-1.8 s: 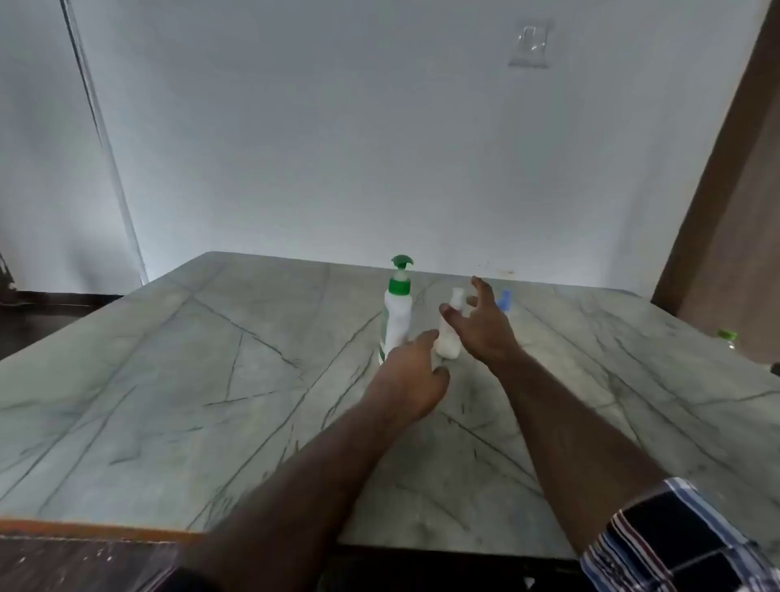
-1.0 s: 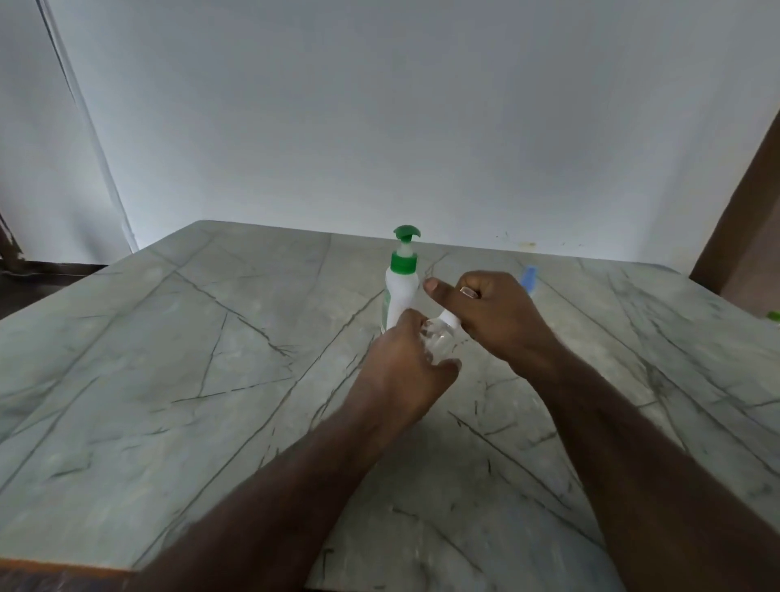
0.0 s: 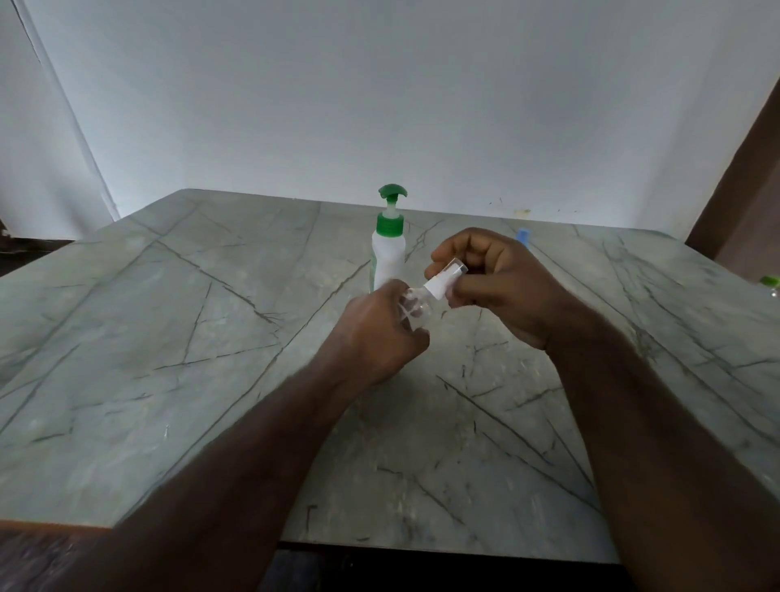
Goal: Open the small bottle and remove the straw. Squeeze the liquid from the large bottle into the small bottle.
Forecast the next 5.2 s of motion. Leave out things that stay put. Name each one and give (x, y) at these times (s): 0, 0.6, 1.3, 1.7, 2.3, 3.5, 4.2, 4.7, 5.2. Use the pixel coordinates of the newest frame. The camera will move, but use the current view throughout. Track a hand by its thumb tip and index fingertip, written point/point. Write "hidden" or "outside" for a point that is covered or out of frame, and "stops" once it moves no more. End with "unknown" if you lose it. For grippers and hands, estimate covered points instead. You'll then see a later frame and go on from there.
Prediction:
small clear plastic bottle: (411, 309) (409, 310) (398, 295) (397, 293) (389, 289) (396, 289) (379, 280) (381, 281) (394, 254)
white spray cap with straw: (445, 280) (444, 282) (495, 252) (502, 251) (506, 295) (503, 298) hidden hidden hidden
large white bottle with green pump: (388, 254) (388, 254) (388, 254) (388, 254) (388, 254) (388, 254) (388, 254) (418, 274) (439, 288)
left hand: (429, 330)/(409, 296) (427, 330)/(407, 295) (423, 311)/(401, 281) (423, 309)/(399, 280) (414, 306)/(395, 289) (419, 306)/(398, 283) (405, 286)/(382, 276) (415, 293)/(395, 274) (423, 277)/(422, 259)
right hand: (444, 289)/(433, 263) (440, 275)/(440, 267) (505, 254)/(493, 236) (503, 260)/(499, 242) (509, 300)/(521, 292) (497, 303)/(519, 294) (414, 235)/(430, 195) (403, 241)/(403, 212) (449, 310)/(417, 237)

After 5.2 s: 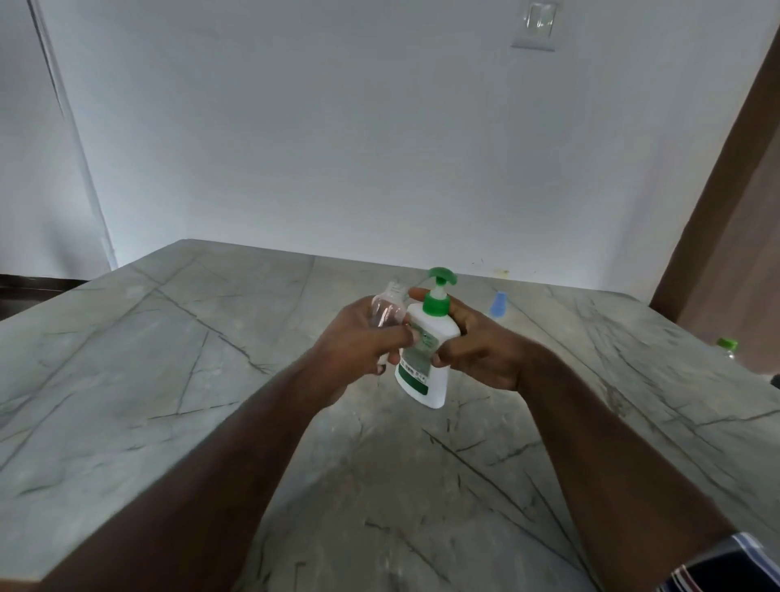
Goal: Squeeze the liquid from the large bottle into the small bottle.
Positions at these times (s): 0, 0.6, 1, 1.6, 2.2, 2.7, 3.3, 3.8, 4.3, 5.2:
large white bottle with green pump: (427, 347) (431, 353) (429, 357) (419, 364) (423, 367) (431, 368) (426, 358) (427, 358) (428, 360) (430, 353)
left hand: (412, 337)/(411, 320) (402, 339)/(395, 323) (409, 333)/(397, 308) (402, 321)/(386, 291) (398, 331)/(384, 295) (402, 332)/(387, 302) (399, 325)/(380, 296) (402, 328)/(382, 297) (405, 329)/(385, 300) (404, 328)/(380, 289)
right hand: (435, 368)/(406, 299) (393, 366)/(449, 257) (391, 343)/(433, 265) (402, 308)/(425, 264) (393, 366)/(417, 268) (395, 361)/(416, 281) (388, 359)/(417, 261) (387, 353)/(415, 271) (389, 355)/(414, 275) (393, 353)/(422, 265)

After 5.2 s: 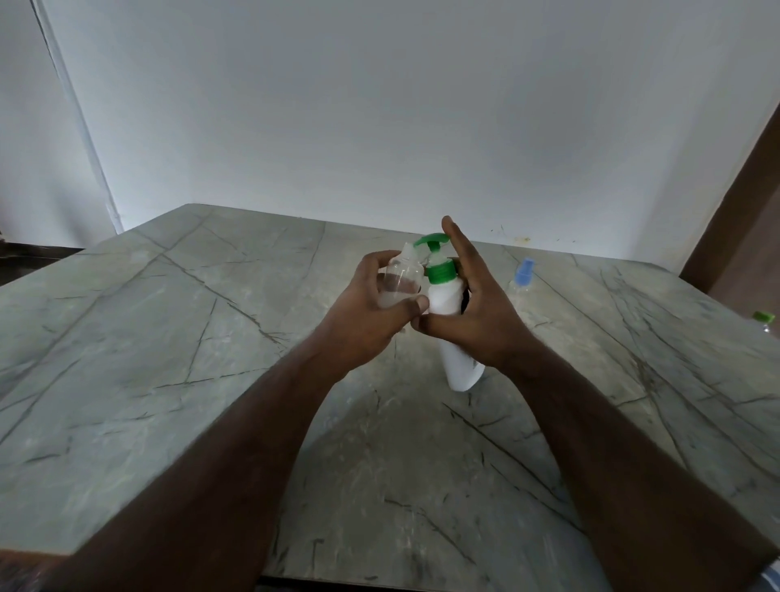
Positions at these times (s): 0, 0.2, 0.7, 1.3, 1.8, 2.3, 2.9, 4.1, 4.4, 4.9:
small clear plastic bottle: (400, 281) (400, 279) (398, 284) (401, 285) (408, 281) (445, 292) (437, 286) (432, 279) (431, 279) (414, 269)
large white bottle with green pump: (453, 321) (453, 323) (460, 321) (459, 320) (460, 319) (481, 322) (472, 321) (468, 321) stops
left hand: (425, 295)/(399, 252) (422, 287)/(398, 259) (421, 294)/(399, 262) (421, 299)/(400, 258) (432, 294)/(409, 253) (473, 306)/(449, 263) (466, 299)/(435, 258) (459, 296)/(430, 250) (458, 296)/(430, 248) (434, 283)/(414, 229)
right hand: (412, 321)/(445, 226) (413, 325)/(445, 228) (420, 319)/(441, 235) (416, 318)/(441, 237) (421, 312)/(447, 226) (495, 234)/(474, 229) (488, 251)/(474, 233) (491, 242)/(477, 238) (492, 236)/(476, 237) (480, 228)/(457, 241)

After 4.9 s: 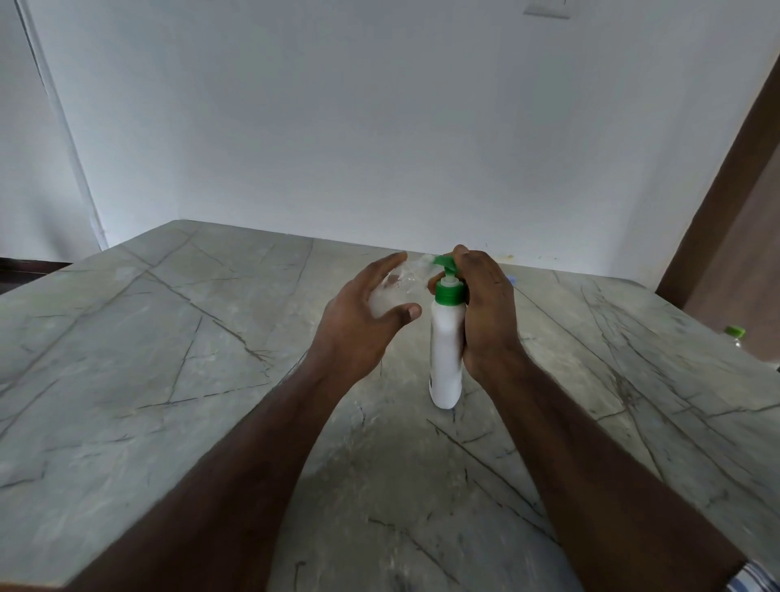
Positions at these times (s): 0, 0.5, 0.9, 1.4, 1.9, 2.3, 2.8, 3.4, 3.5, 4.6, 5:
left hand: (419, 303)/(399, 250) (409, 303)/(389, 264) (415, 303)/(393, 266) (421, 304)/(396, 269) (420, 300)/(394, 269) (412, 299)/(389, 270) stops
right hand: (462, 249)/(441, 261) (450, 251)/(432, 259) (457, 248)/(432, 259) (459, 254)/(441, 243) (407, 319)/(454, 240) (415, 333)/(454, 234) (417, 337)/(440, 240) (421, 335)/(438, 238) (420, 334)/(440, 234) (418, 330)/(441, 243) (421, 327)/(446, 234)

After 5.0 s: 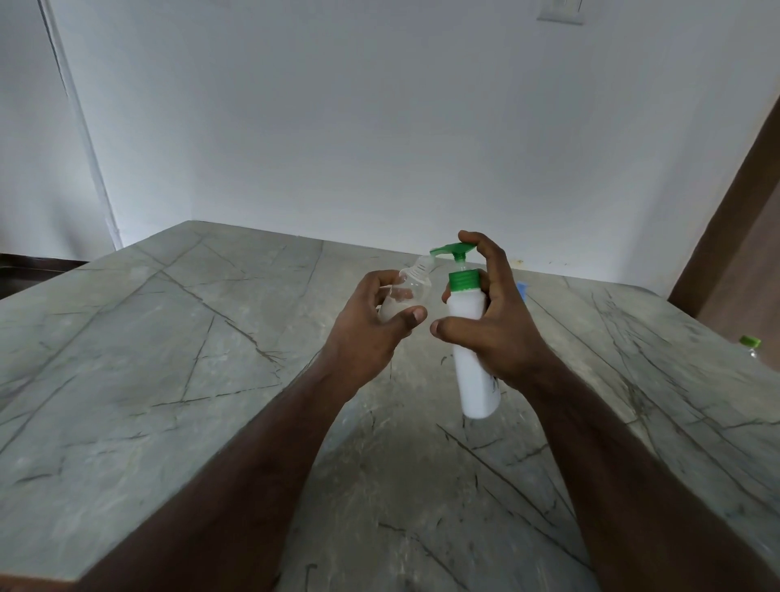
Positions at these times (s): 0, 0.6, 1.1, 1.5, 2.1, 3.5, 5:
right hand: (432, 331)/(459, 238) (430, 329)/(460, 238) (431, 329)/(460, 237) (432, 325)/(463, 233) (426, 334)/(453, 242) (430, 329)/(462, 235) (422, 343)/(441, 257)

